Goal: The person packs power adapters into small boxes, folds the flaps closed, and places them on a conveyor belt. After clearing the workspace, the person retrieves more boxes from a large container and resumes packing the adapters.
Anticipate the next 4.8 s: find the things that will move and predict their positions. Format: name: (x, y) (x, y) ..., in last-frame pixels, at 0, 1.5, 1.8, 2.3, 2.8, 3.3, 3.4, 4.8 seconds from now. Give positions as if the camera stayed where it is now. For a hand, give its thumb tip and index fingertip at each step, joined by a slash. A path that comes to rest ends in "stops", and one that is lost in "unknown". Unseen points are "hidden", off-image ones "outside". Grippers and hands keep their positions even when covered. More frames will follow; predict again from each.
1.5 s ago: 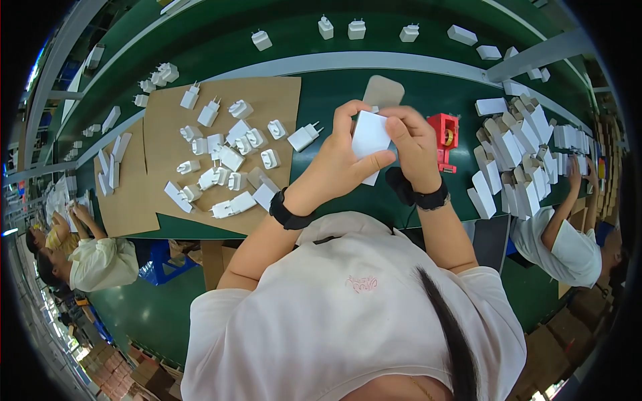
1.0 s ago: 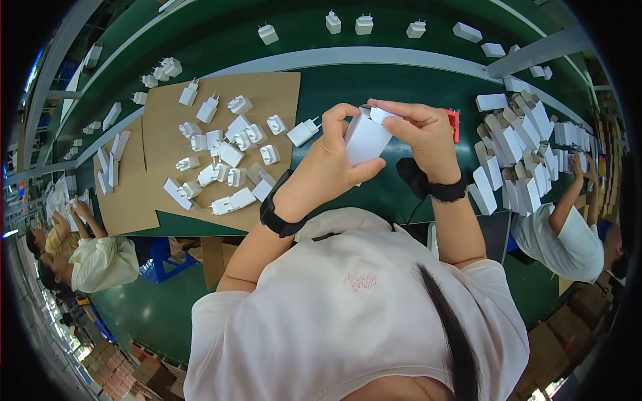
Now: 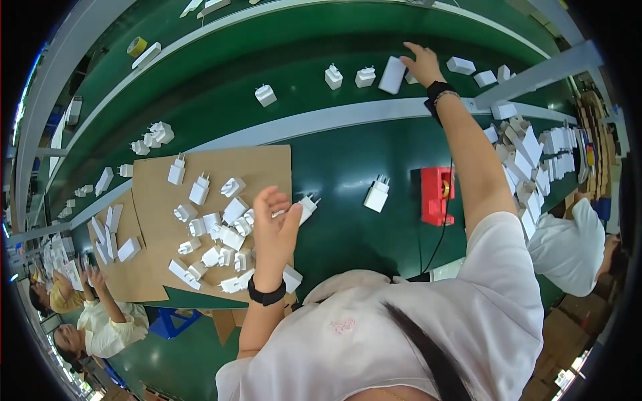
white power adapter: (265, 95) (265, 95) (253, 123) (238, 161) (238, 169) (238, 169) (238, 169) hidden
white power adapter: (333, 76) (333, 76) (345, 84) (274, 151) (281, 159) (281, 159) (281, 159) hidden
large brown cardboard carton: (227, 322) (227, 322) (227, 322) (227, 322) (227, 322) (227, 322) (227, 322) (262, 316)
left hand: (299, 206)/(275, 187) (275, 156)/(260, 130) (281, 94)/(279, 81) (231, 147)/(234, 141) (215, 232)/(205, 208) (287, 395)/(274, 392) (303, 397)/(291, 394) (272, 365)/(272, 365)
right hand: (400, 61)/(398, 47) (383, 72)/(379, 60) (361, 82)/(356, 74) (287, 151)/(272, 138) (320, 162)/(298, 135) (300, 331)/(267, 321) (308, 357)/(275, 348) (249, 267)/(251, 258)

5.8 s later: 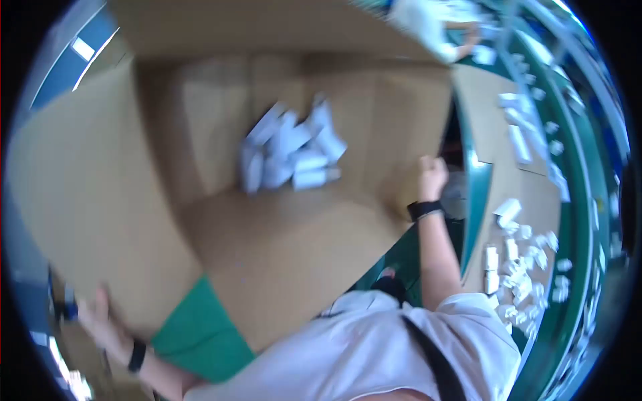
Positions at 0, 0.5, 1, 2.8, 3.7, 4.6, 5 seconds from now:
large brown cardboard carton: (271, 170) (257, 155) outside hidden (255, 207) (311, 226) (311, 226)
right hand: (425, 157)/(425, 163) (509, 114)/(507, 109) unknown

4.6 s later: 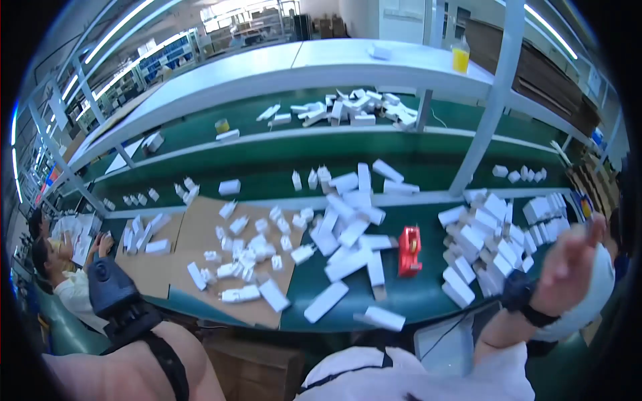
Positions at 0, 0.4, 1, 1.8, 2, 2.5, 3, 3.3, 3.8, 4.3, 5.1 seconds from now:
small white box: hidden hidden hidden (354, 172) (360, 180) (358, 162) (346, 186) (342, 220) (297, 215) (277, 201) (314, 190)
small white box: (388, 171) (388, 171) (392, 170) (393, 242) (383, 258) (390, 267) stops
small white box: (364, 178) (364, 178) (372, 175) (375, 210) hidden hidden hidden hidden hidden hidden hidden
small white box: hidden hidden hidden hidden hidden hidden (392, 160) (392, 160) (389, 184) (379, 192) (358, 182)
right hand: (592, 247)/(582, 207) (415, 142)/(416, 126) (392, 190)/(388, 170) (389, 227)/(391, 207) (388, 230)/(392, 209) (394, 181)/(396, 157) (364, 194)/(367, 173) (352, 211)/(350, 196) (396, 182)/(391, 179) (390, 202)/(385, 191) (367, 174)/(366, 166)

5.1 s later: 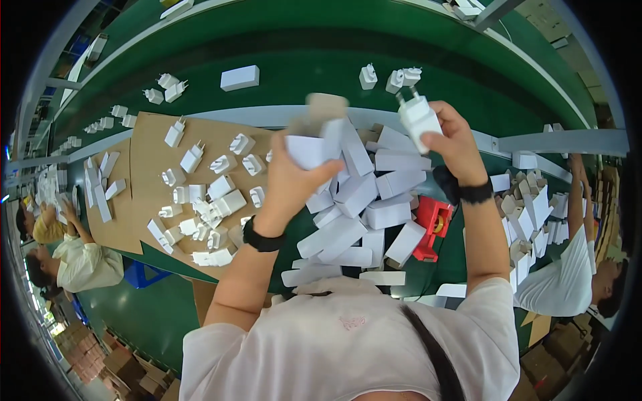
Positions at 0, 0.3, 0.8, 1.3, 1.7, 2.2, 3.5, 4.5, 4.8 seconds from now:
small white box: (313, 145) (344, 173) (357, 198) (354, 215) (352, 229) (354, 231) (451, 124) stops
white power adapter: (419, 120) (396, 146) (373, 175) (367, 180) hidden hidden hidden hidden hidden
white power adapter: (368, 77) (368, 77) (368, 77) (368, 77) (368, 77) (368, 77) (404, 70) (425, 204) (438, 203)
small white box: hidden hidden hidden hidden hidden hidden (349, 128) (367, 211) (368, 218)
left hand: (325, 163)/(300, 137) (349, 183)/(327, 151) (366, 210)/(341, 169) (373, 221)/(343, 165) (374, 234)/(352, 191) (358, 237)/(336, 203) (362, 147)/(339, 108) (371, 235)/(361, 189) (374, 236)/(366, 189)
right hand: (416, 135)/(414, 111) (408, 168)/(422, 142) (394, 186)/(393, 167) (391, 207)/(389, 169) (373, 220)/(374, 206) (379, 218)/(369, 191) (412, 73)/(419, 62) (425, 222)/(456, 188) (434, 218)/(462, 193)

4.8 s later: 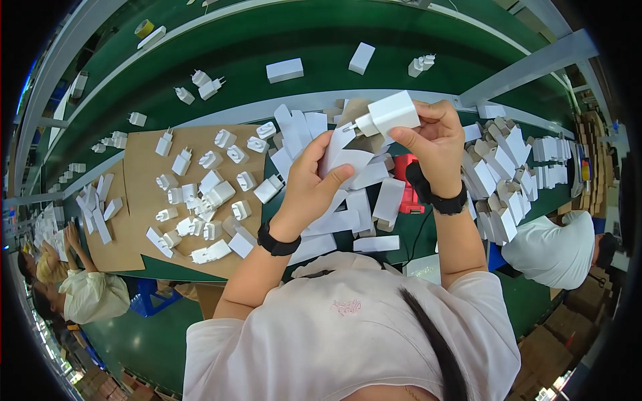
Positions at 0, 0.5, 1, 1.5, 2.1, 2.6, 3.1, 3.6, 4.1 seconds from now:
white power adapter: (391, 114) (387, 126) (393, 133) hidden hidden hidden hidden hidden hidden
small white box: (344, 157) (347, 146) (347, 160) (359, 178) (359, 199) (370, 239) (378, 208) (374, 187) (365, 202)
left hand: (353, 170)/(338, 134) (354, 165)/(337, 126) (356, 177)/(342, 137) (368, 189)/(344, 139) (379, 211)/(350, 161) (381, 243)/(350, 203) (382, 219)/(362, 183) (378, 201)/(370, 167) (376, 213)/(355, 177)
right hand: (394, 131)/(411, 107) (392, 152)/(409, 122) (399, 149)/(414, 125) (381, 180)/(374, 150) (378, 184)/(372, 177) (391, 213)/(378, 193) (392, 188)/(379, 177) (389, 183)/(395, 157) (378, 197)/(379, 183)

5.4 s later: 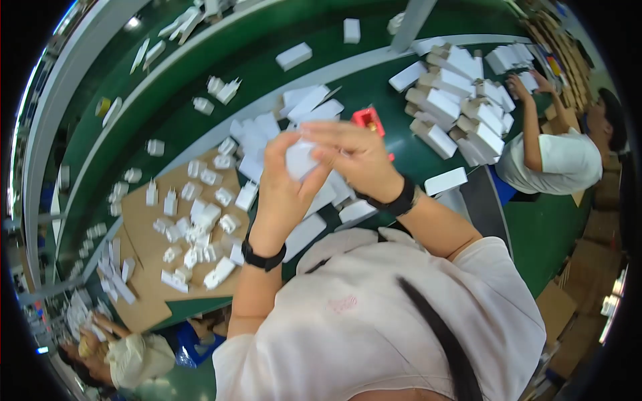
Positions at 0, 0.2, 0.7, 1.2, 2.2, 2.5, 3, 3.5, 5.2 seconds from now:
small white box: (302, 159) (316, 123) (275, 62) (295, 46) stops
white power adapter: hidden hidden hidden hidden (353, 81) (281, 117) (285, 114) (268, 128) hidden
white power adapter: (395, 24) (395, 24) (395, 24) (409, 26) (345, 103) stops
small white box: hidden hidden hidden hidden (260, 92) (253, 126) (255, 150) (257, 156) (268, 160)
left hand: (326, 166)/(295, 138) (329, 133)/(300, 104) (278, 70)/(250, 65) (270, 52)/(256, 56) (279, 96)/(272, 90) (265, 132)/(254, 119) (269, 163)/(242, 139) (272, 169)/(246, 142) (286, 175)/(249, 146)
right hand: (319, 152)/(311, 135) (337, 131)/(328, 103) (423, 18)/(424, 1) (414, 19)/(414, 20) (347, 90)/(350, 80) (305, 113)/(295, 104) (295, 129)/(293, 54) (290, 144)/(266, 111) (273, 143)/(263, 137)

